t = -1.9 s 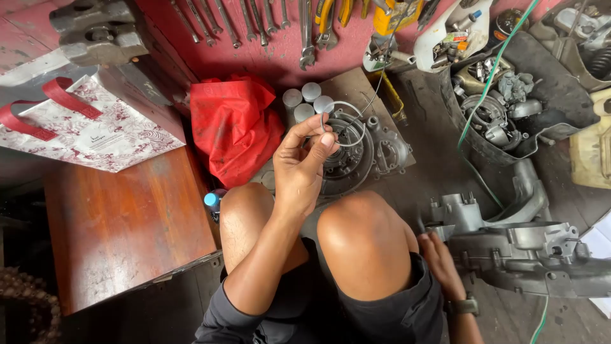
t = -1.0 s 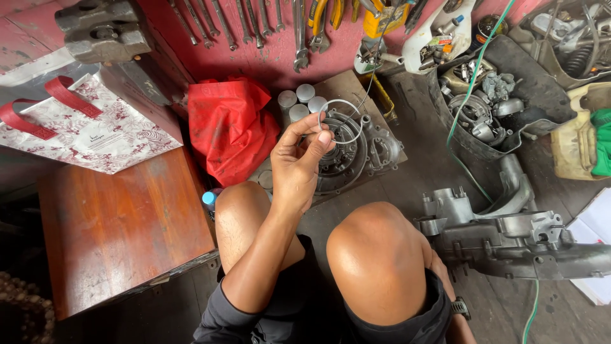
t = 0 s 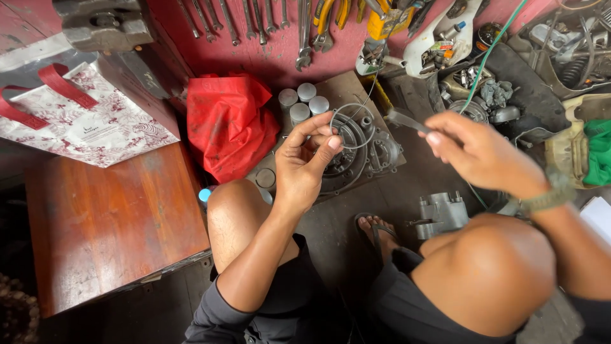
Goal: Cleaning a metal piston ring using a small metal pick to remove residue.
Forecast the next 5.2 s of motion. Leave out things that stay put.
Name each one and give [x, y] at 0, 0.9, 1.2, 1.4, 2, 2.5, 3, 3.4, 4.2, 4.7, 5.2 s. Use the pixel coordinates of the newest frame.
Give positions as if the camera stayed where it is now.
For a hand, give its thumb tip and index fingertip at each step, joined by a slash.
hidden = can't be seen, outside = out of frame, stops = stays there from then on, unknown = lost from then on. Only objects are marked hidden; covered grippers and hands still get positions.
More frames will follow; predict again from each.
thin metal piston ring: [352, 126] [359, 121] [363, 123] [364, 121] [371, 122] [369, 119] [371, 119] [370, 118] [369, 120] [375, 123] [376, 123]
small dark cleaning pick: [412, 124] [368, 122] [369, 124] [374, 116] [378, 121] [384, 114] [378, 125] [380, 114] [380, 116] [378, 122] [379, 122]
left hand: [337, 141]/[330, 117] [346, 137]/[337, 110] [350, 138]/[342, 112] [350, 136]/[342, 110] [360, 137]/[351, 109] stops
right hand: [435, 139]/[425, 138] [388, 130]/[376, 124] [391, 131]/[380, 124] [396, 125]/[385, 119] [403, 127]/[386, 124] [408, 125]/[396, 119] [402, 132]/[386, 125] [403, 123]/[389, 114] [404, 125]/[391, 119] stops

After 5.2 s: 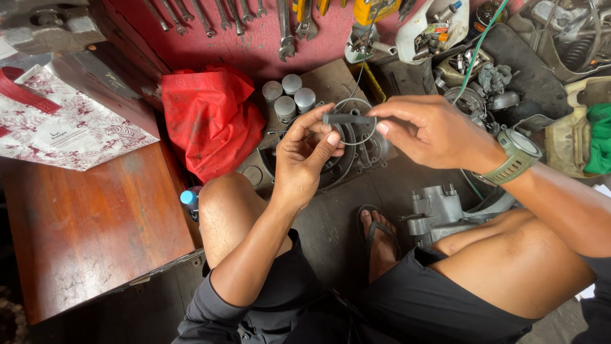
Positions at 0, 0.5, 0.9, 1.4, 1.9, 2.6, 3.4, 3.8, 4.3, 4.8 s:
left hand: [335, 134]/[329, 106] [335, 136]/[325, 107] [336, 135]/[327, 117] [334, 135]/[324, 120] [332, 134]/[322, 121] [329, 132]/[320, 117] [327, 130]/[318, 115] [330, 133]/[321, 118] [331, 132]/[321, 118] [341, 141]/[324, 101]

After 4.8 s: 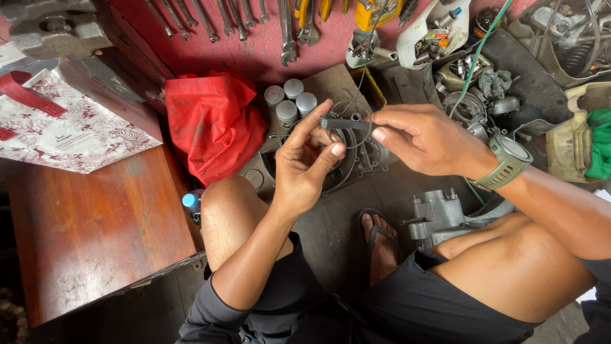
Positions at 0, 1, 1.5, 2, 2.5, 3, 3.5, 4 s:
thin metal piston ring: [349, 124] [349, 137] [338, 141] [338, 143] [340, 142] [338, 143] [342, 145] [342, 146]
small dark cleaning pick: [353, 125] [355, 135] [350, 134] [346, 138] [347, 146] [347, 150] stops
left hand: [341, 144]/[325, 104] [344, 162]/[325, 124] [328, 161]/[318, 123] [329, 163]/[318, 123] [337, 165]/[325, 117] [334, 165]/[325, 118] [338, 166]/[325, 118] [342, 170]/[329, 120]
right hand: [379, 126]/[362, 126] [385, 140]/[360, 134] [380, 140]/[357, 131] [378, 143]/[358, 147] [374, 154]/[366, 161] [371, 157]/[366, 163] [372, 156]/[369, 163] [369, 153]/[360, 159]

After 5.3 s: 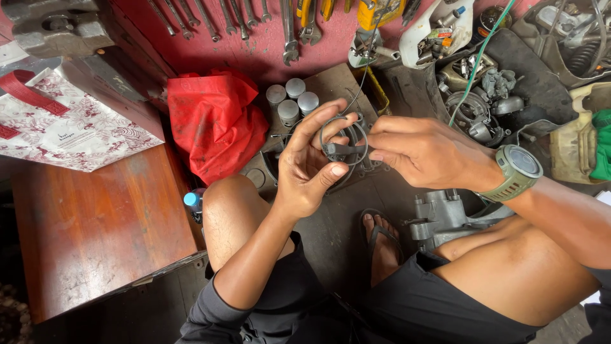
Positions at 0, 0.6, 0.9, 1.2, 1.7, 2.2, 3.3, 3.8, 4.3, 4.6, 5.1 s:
thin metal piston ring: [344, 141] [343, 140] [346, 127] [416, 76] [388, 116] [324, 160] [290, 190] [300, 192] [294, 195] stops
small dark cleaning pick: [353, 150] [351, 140] [358, 131] [436, 56] [420, 102] [359, 127] [313, 162] [317, 171] [312, 173] [312, 185] [313, 172]
left hand: [347, 166]/[333, 111] [348, 164]/[336, 108] [350, 165]/[340, 93] [421, 141]/[429, 21] [399, 186]/[385, 48] [342, 219]/[305, 92] [302, 224]/[275, 165] [313, 227]/[283, 177] [306, 231]/[276, 184] [308, 232]/[277, 185] [305, 232]/[280, 180]
right hand: [372, 150]/[358, 151] [375, 146]/[355, 145] [379, 144]/[378, 138] [428, 104]/[442, 94] [419, 134]/[401, 112] [376, 150]/[375, 137] [346, 170]/[337, 155] [350, 176]/[339, 160] [349, 176]/[333, 161] [345, 187]/[330, 171] [347, 176]/[332, 161]

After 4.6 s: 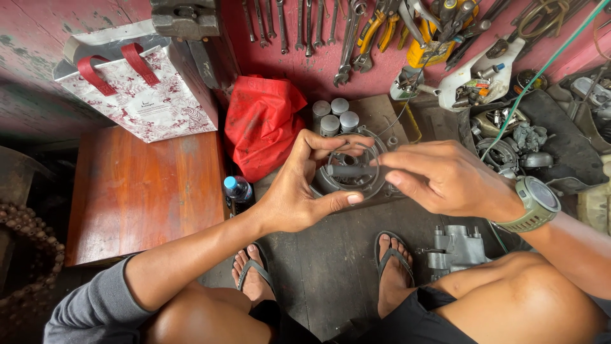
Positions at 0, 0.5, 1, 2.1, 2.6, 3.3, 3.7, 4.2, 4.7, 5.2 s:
small dark cleaning pick: [359, 171] [362, 160] [362, 154] [362, 162] [367, 161] [364, 159] [363, 171] stops
left hand: [357, 200]/[341, 154] [357, 198]/[345, 149] [356, 193]/[342, 147] [360, 201]/[340, 157] [364, 199]/[344, 154] [359, 199]/[341, 155] [363, 198]/[347, 152] [358, 197]/[351, 147] stops
right hand: [389, 178]/[377, 162] [393, 168]/[380, 154] [396, 165]/[381, 151] [397, 174]/[381, 158] [400, 170]/[384, 155] [399, 171]/[384, 153] [395, 180]/[382, 166] [396, 179]/[382, 164] [392, 184]/[382, 170] [391, 183]/[385, 171]

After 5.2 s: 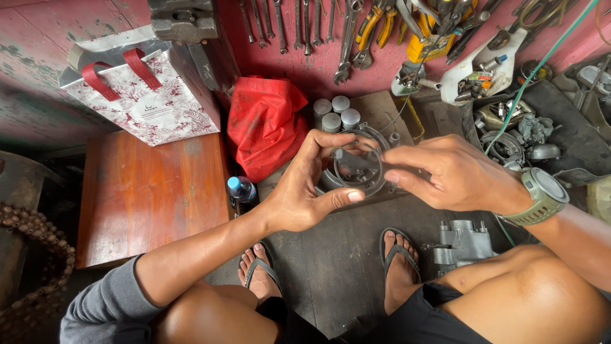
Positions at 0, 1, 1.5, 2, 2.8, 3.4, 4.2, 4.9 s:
left hand: [359, 196]/[351, 146] [353, 189]/[361, 138] [353, 187]/[362, 135] [356, 187]/[364, 132] [353, 178]/[357, 130] [360, 183]/[360, 120] [360, 188]/[357, 138] [362, 182]/[366, 134]
right hand: [391, 177]/[385, 166] [389, 176]/[391, 172] [385, 181]/[387, 175] [386, 183]/[383, 175] [384, 180]/[387, 175] [386, 181]/[391, 180] [386, 181]/[386, 177] [390, 174]/[395, 171]

